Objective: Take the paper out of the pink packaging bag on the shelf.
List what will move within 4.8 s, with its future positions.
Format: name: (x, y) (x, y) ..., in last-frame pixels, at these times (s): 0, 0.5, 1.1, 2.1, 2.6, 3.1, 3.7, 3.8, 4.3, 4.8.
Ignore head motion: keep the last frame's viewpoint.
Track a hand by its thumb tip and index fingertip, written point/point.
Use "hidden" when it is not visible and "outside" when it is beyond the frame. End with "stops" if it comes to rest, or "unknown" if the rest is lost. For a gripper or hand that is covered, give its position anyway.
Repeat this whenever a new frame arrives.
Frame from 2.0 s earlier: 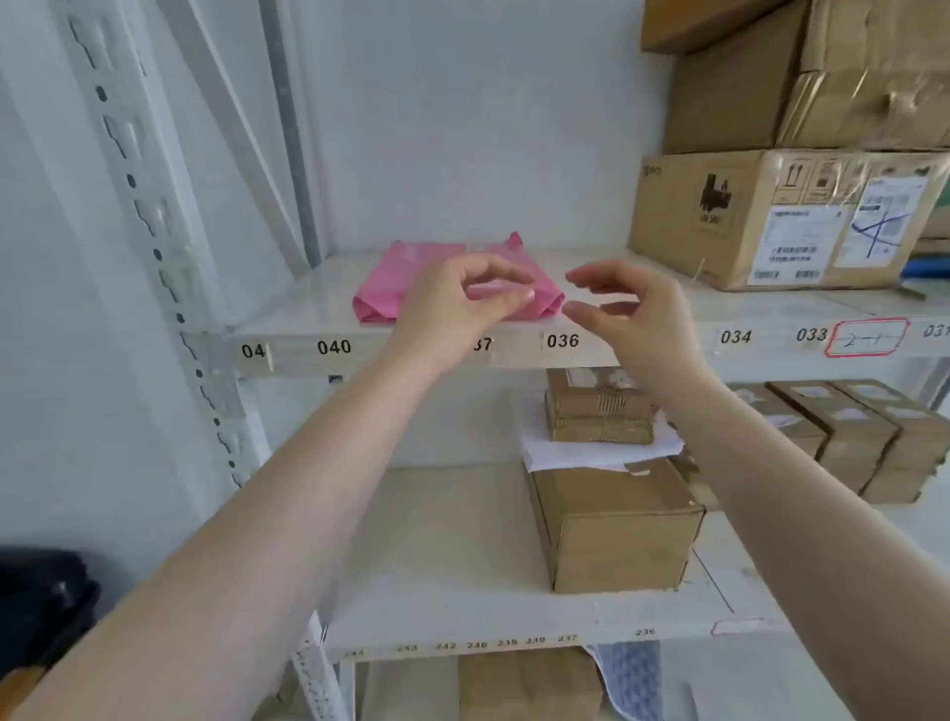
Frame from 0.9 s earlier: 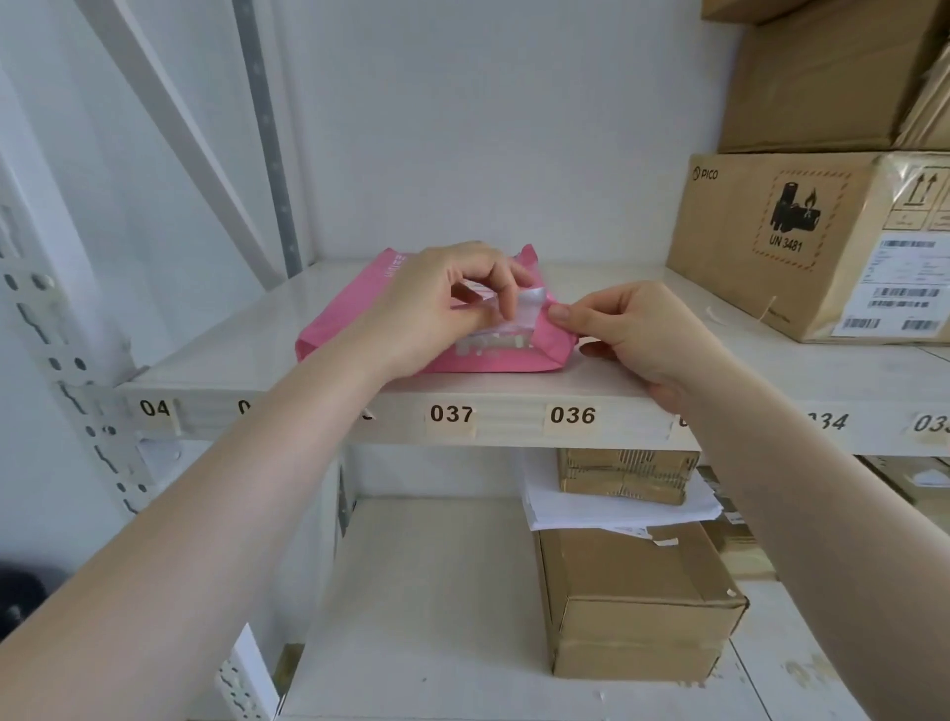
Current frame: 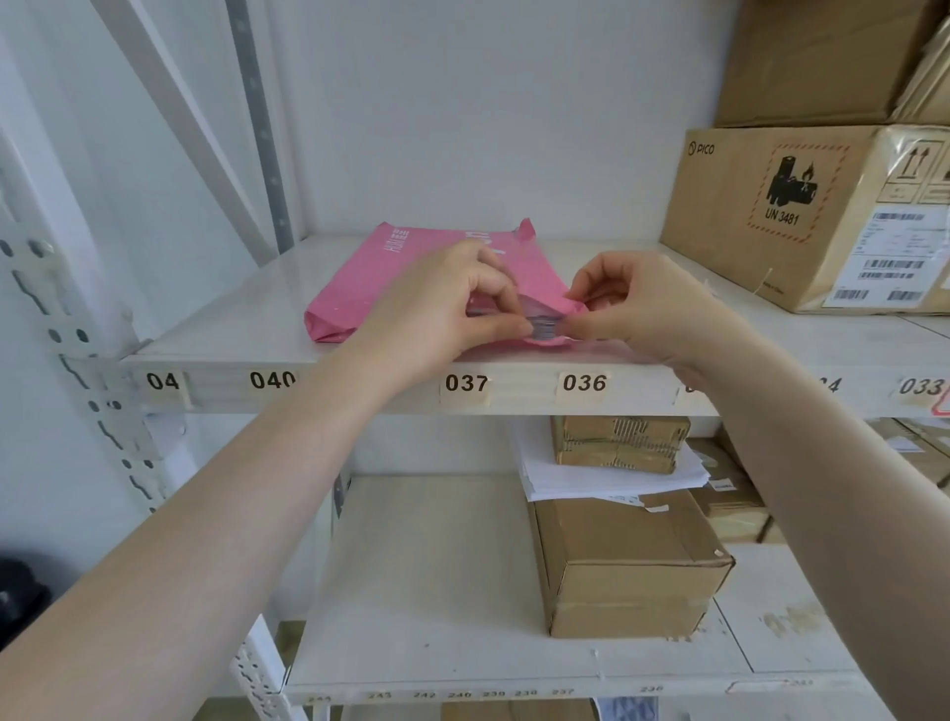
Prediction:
pink packaging bag: (430, 275) (456, 274) (417, 274) (420, 276) (441, 267) (443, 264) (447, 266) (445, 265) (449, 281) (449, 281)
stack of white paper: hidden hidden hidden (400, 317) (400, 317) (415, 313) (420, 312) (418, 313) (442, 330) (380, 424)
left hand: (539, 329)/(529, 322) (447, 312)/(431, 276) (401, 321)/(406, 292) (407, 340)/(418, 265) (436, 318)/(423, 297) (432, 324)/(433, 301) (436, 311)/(429, 304) (437, 308)/(430, 305) (421, 316)/(407, 323) (387, 479)/(384, 478)
right hand: (557, 334)/(567, 308) (501, 293)/(514, 283) (431, 317)/(437, 303) (424, 340)/(447, 318) (425, 341)/(456, 317) (428, 341)/(456, 313) (428, 340)/(456, 309) (430, 339)/(455, 309) (516, 295)/(550, 320) (510, 427)/(512, 415)

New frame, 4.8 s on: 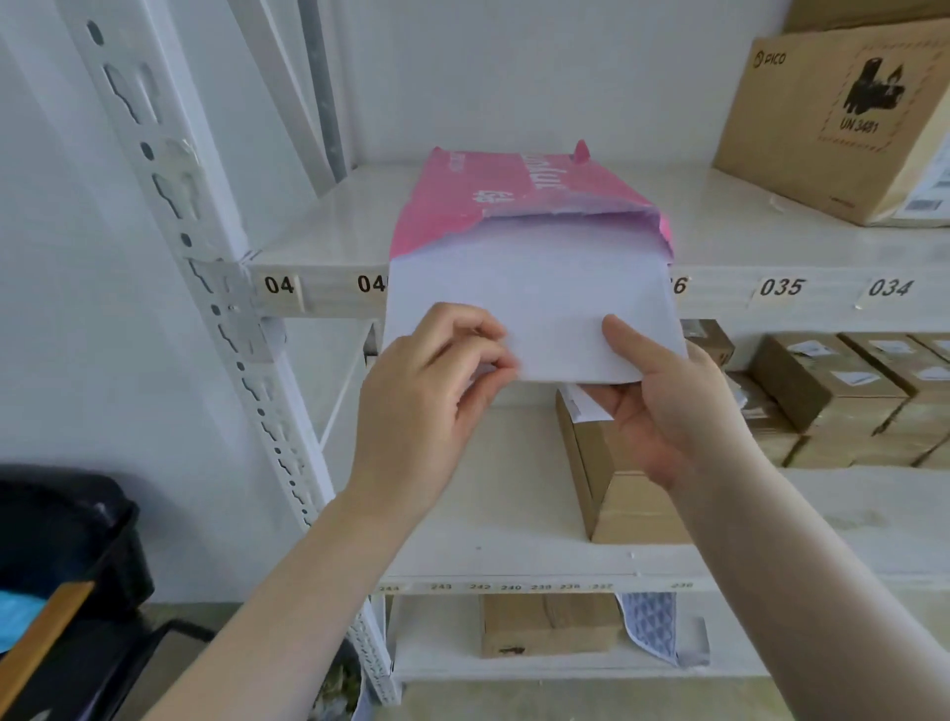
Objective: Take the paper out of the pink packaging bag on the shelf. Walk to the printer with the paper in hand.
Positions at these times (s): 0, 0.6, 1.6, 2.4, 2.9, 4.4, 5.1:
stack of white paper: (531, 290) (524, 374) outside hidden hidden hidden hidden
left hand: (509, 357)/(502, 359) (460, 364)/(472, 361) outside outside unknown
right hand: (607, 319)/(607, 309) (728, 393)/(638, 399) outside unknown

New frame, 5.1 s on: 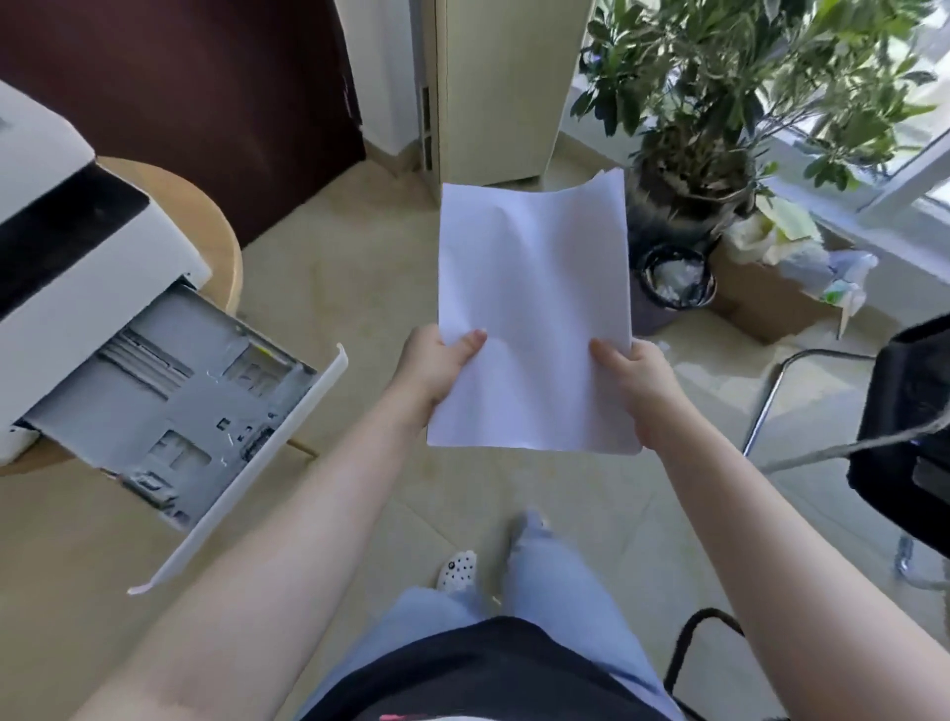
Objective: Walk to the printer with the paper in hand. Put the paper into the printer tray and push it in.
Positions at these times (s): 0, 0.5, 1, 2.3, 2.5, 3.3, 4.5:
stack of white paper: (534, 317) (417, 206) (290, 276) (181, 393) (179, 394) (187, 387) (178, 386)
left hand: (486, 329)/(482, 337) (388, 210)/(381, 233) (277, 297)/(266, 303) (147, 417)/(153, 443) (151, 419)/(153, 453) (164, 424)/(125, 447) (237, 439)/(106, 470)
right hand: (594, 343)/(585, 352) (471, 192)/(475, 205) (336, 240)/(345, 253) (228, 343)/(247, 358) (231, 349)/(232, 350) (227, 351)/(241, 360) (250, 423)/(253, 332)

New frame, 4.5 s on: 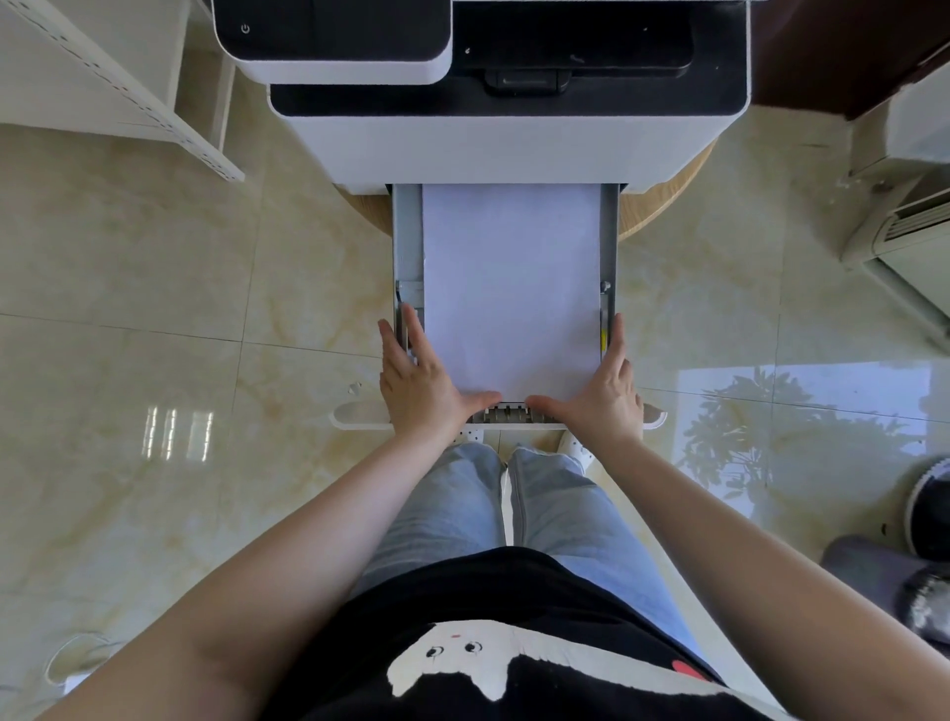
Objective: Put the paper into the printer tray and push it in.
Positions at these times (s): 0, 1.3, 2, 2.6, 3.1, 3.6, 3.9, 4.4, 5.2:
left hand: (502, 397)/(402, 308) (440, 279)/(422, 266) (479, 344)/(388, 280) (488, 394)/(398, 297) (411, 345)/(407, 340) (417, 345)/(408, 336) (430, 342)/(404, 336) (418, 336)/(410, 336) (465, 387)/(388, 328)
right hand: (526, 401)/(620, 319) (579, 297)/(594, 268) (550, 351)/(630, 280) (543, 392)/(620, 299) (606, 352)/(605, 341) (594, 351)/(592, 352) (590, 345)/(596, 345) (590, 343)/(592, 347) (547, 391)/(626, 323)

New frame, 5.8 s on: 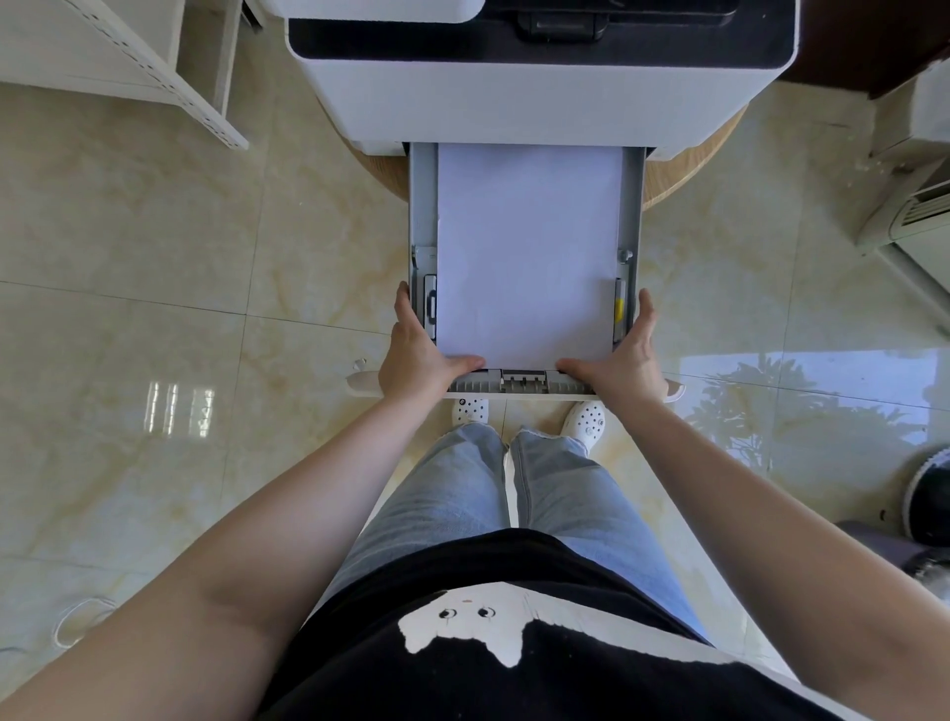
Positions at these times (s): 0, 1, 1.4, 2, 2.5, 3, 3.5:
stack of white paper: (528, 254) (528, 254) (527, 217) (529, 171) (532, 157) hidden hidden
gray printer paper tray with white front: (524, 272) (524, 273) (524, 240) (526, 191) (528, 165) (525, 150) (525, 151)
left hand: (486, 358)/(399, 287) (498, 401)/(492, 389) (497, 334)/(495, 332) (504, 223)/(504, 242) (496, 172)/(495, 194) (500, 141)/(499, 172) (501, 148)/(500, 174)
right hand: (560, 364)/(647, 291) (549, 395)/(548, 394) (551, 331)/(545, 334) (550, 224)/(549, 242) (554, 176)/(552, 190) (544, 139)/(552, 164) (543, 137)/(549, 166)

